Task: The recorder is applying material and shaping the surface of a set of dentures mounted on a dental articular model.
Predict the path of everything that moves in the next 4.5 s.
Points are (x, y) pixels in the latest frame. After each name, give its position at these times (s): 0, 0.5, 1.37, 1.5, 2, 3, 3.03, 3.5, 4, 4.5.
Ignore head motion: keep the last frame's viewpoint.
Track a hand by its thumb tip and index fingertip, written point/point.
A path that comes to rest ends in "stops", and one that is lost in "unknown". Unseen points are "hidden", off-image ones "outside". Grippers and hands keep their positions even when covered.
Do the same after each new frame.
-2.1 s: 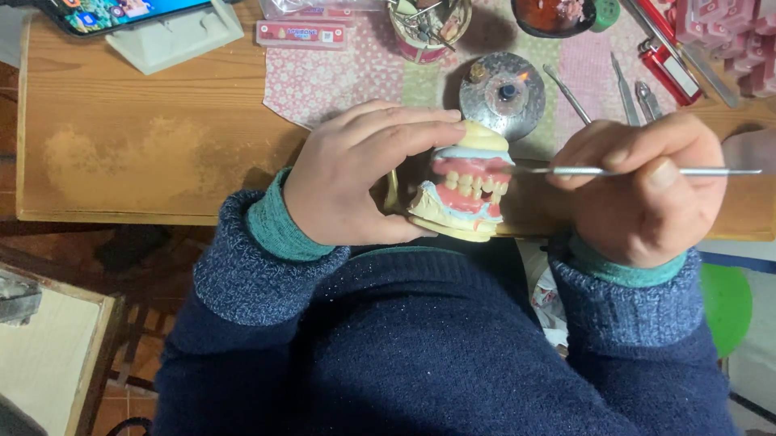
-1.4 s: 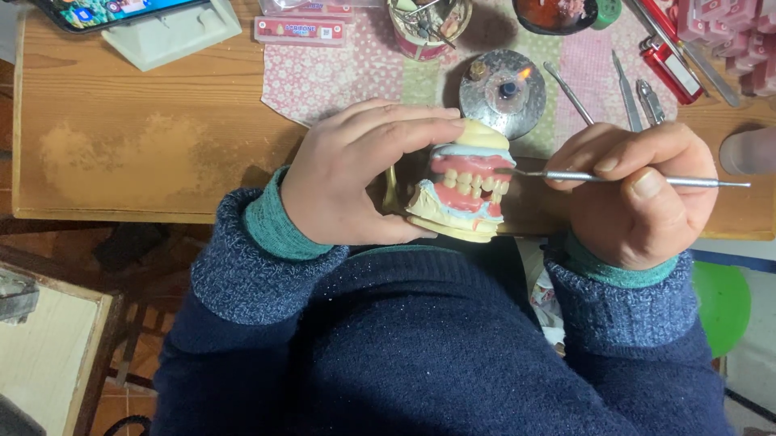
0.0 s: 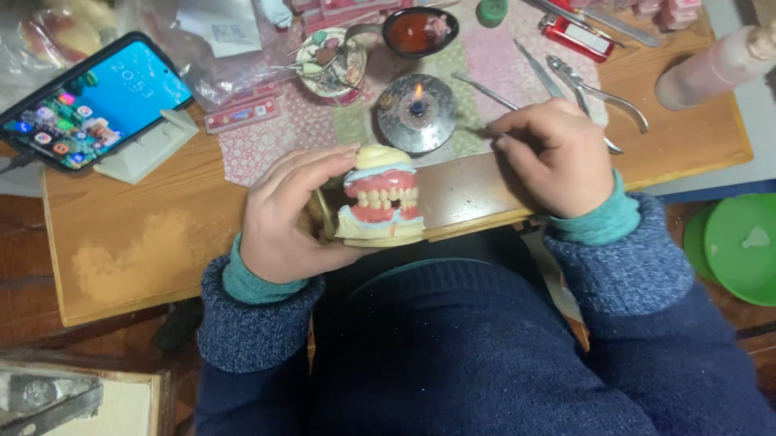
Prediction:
dentures on brass articulator: (376, 197) (392, 195) (386, 203) (386, 202) (369, 198) (424, 186) (427, 186) (418, 203) (404, 192) (395, 192)
metal wax spatula with flat tip: (495, 96) (495, 96) (495, 96) (495, 96) (495, 96) (495, 96) (495, 96) (495, 96) (495, 96) (518, 106)
plastic alcohol torch bottle: (718, 67) (729, 74) (484, 195) (482, 200) (637, 100) (679, 100) stops
left hand: (369, 239)/(349, 159) (376, 242)/(376, 143) (373, 248)/(372, 144) (371, 245)/(368, 145) (364, 246)/(330, 146) (402, 236)/(384, 194) (405, 242)/(381, 193) (392, 220)/(392, 126) (402, 234)/(355, 179) (392, 231)/(357, 184)
right hand: (505, 141)/(501, 127) (704, 102)/outside (477, 237)/(477, 174) (481, 239)/(483, 176) (609, 135)/(630, 97) (445, 241)/(416, 160) (448, 239)/(416, 159) (444, 246)/(416, 171) (451, 226)/(410, 174) (561, 120)/(557, 103)

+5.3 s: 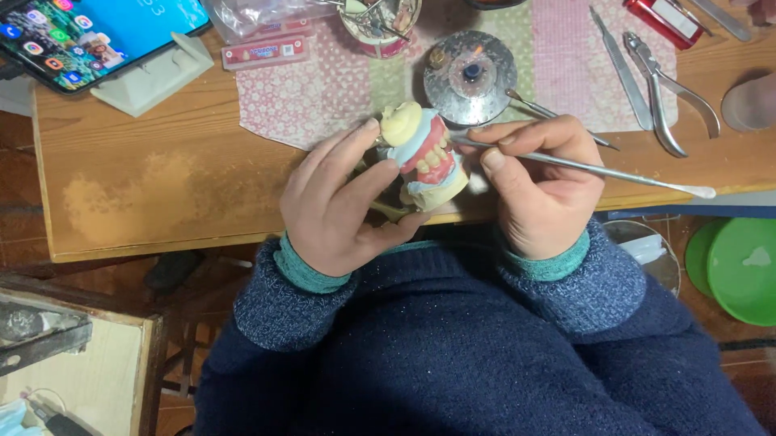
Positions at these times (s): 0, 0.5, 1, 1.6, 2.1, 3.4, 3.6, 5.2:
metal wax spatula with flat tip: (582, 167) (582, 172) (581, 177) (582, 182) (597, 160) (593, 162) (593, 158) (712, 9)
left hand: (421, 207)/(388, 159) (423, 207)/(390, 160) (422, 206)/(390, 161) (419, 207)/(390, 161) (418, 206)/(389, 161) (417, 205)/(391, 162) (417, 205)/(391, 163) (382, 154)/(423, 92)
right hand: (495, 154)/(518, 155) (488, 153)/(508, 157) (488, 156)/(509, 162) (488, 163)/(509, 165) (488, 159)/(511, 160) (485, 161)/(504, 165) (484, 159)/(504, 164) (620, 23)/(643, 21)

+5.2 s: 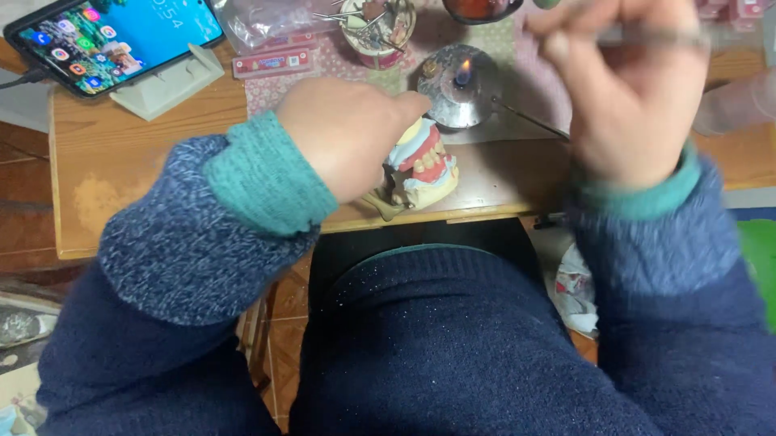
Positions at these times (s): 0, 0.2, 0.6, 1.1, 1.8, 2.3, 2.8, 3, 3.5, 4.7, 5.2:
dentures on brass articulator: (421, 166) (420, 163) (401, 151) (391, 160) (375, 163) (379, 162) (390, 173) (391, 178) (387, 181) (385, 163) (371, 147)
metal wax spatula with flat tip: (643, 36) (621, 61) (580, 105) (536, 154) (649, 61) (640, 50) (527, 137) (487, 135) (476, 141) hidden hidden
left hand: (374, 163)/(410, 109) (372, 157)/(401, 114) (382, 141)/(397, 61) (383, 138)/(376, 63) (382, 138)/(355, 60) (371, 140)/(335, 59) (391, 154)/(368, 76) (394, 155)/(371, 79) (392, 156)/(371, 80) (388, 150)/(361, 67) (359, 124)/(307, 51)

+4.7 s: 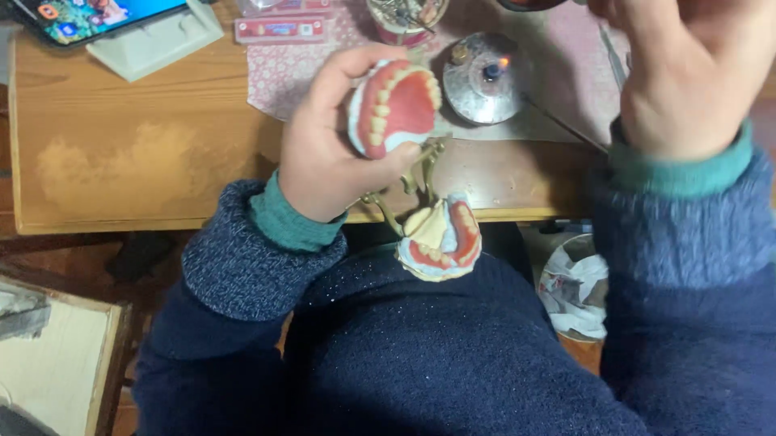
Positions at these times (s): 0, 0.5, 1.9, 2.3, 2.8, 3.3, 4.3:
dentures on brass articulator: (412, 167) (399, 150) (449, 161) (442, 166) (439, 173) (432, 170) (421, 124)
plastic alcohol torch bottle: hidden hidden (688, 136) (480, 188) (485, 179) (501, 173) (493, 174)
left hand: (416, 154)/(397, 65) (389, 125)/(344, 42) (408, 178)/(441, 183) (401, 212)/(412, 169) (406, 201)/(428, 210) (389, 202)/(413, 199) (390, 148)/(387, 71)
right hand: (646, 16)/(638, 17) outside/(649, 1) (638, 158)/(683, 125) (457, 229)/(476, 158) (460, 215)/(483, 153) (474, 204)/(503, 150) (471, 206)/(491, 147)

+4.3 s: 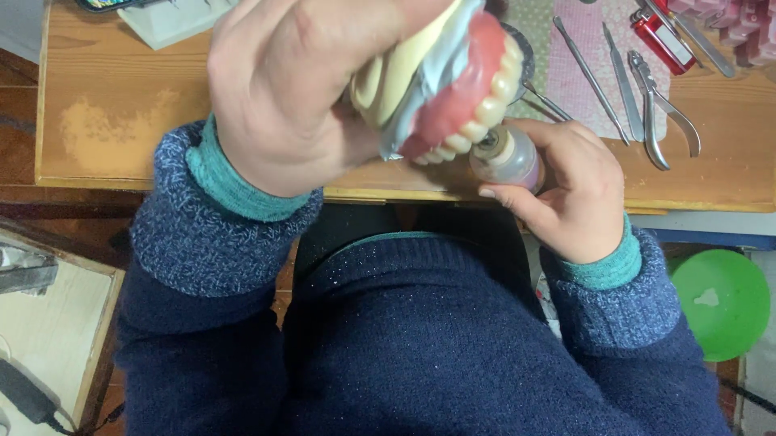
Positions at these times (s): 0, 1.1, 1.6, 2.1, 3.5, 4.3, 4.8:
dentures on brass articulator: (439, 87) (435, 82) (436, 89) (429, 92) (371, 68) (389, 71) (423, 98)
plastic alcohol torch bottle: (508, 159) (488, 166) (494, 143) (497, 150) (491, 173) (527, 189) (510, 158)
left hand: (405, 115)/(408, 20) (409, 70)/(430, 57) (404, 70)/(427, 60) (435, 90)/(458, 11) (358, 15)/outside (390, 59)/outside (429, 113)/(389, 11)
right hand: (482, 191)/(509, 132) (473, 199)/(492, 140) (473, 176)/(501, 125) (479, 183)/(501, 130) (456, 203)/(499, 146) (486, 218)/(524, 155) (484, 201)/(501, 129)

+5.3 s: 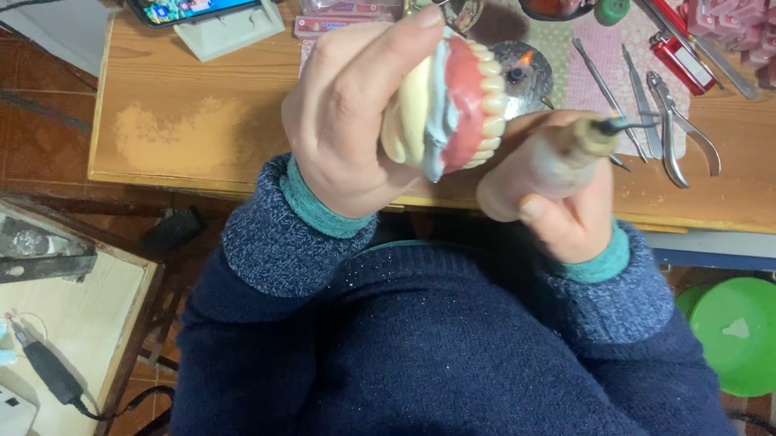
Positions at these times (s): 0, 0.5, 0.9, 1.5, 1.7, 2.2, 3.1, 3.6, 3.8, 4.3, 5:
dentures on brass articulator: (444, 104) (384, 93) (394, 104) (390, 127) (410, 143) (447, 224) (460, 248) (423, 103) (400, 48) (396, 46) (384, 55)
plastic alcohol torch bottle: (546, 167) outside outside outside outside outside outside outside outside (495, 180) (442, 167)
left hand: (449, 112)/(422, 24) (390, 99)/(308, 11) (391, 105)/(311, 29) (379, 126)/(281, 56) (408, 147)/(313, 66) (438, 254)/(381, 213) (427, 252)/(477, 215) (418, 118)/(431, 74) (390, 57)/(405, 33) (378, 51)/outside (375, 61)/(346, 10)
right hand: (524, 207)/(541, 134) outside (747, 199)/outside (611, 328)/(618, 326) (598, 332)/(604, 325) (489, 247)/(548, 144) (538, 266)/(526, 185) outside (751, 175)/outside (466, 215)/(507, 155) (423, 203)/(470, 148)

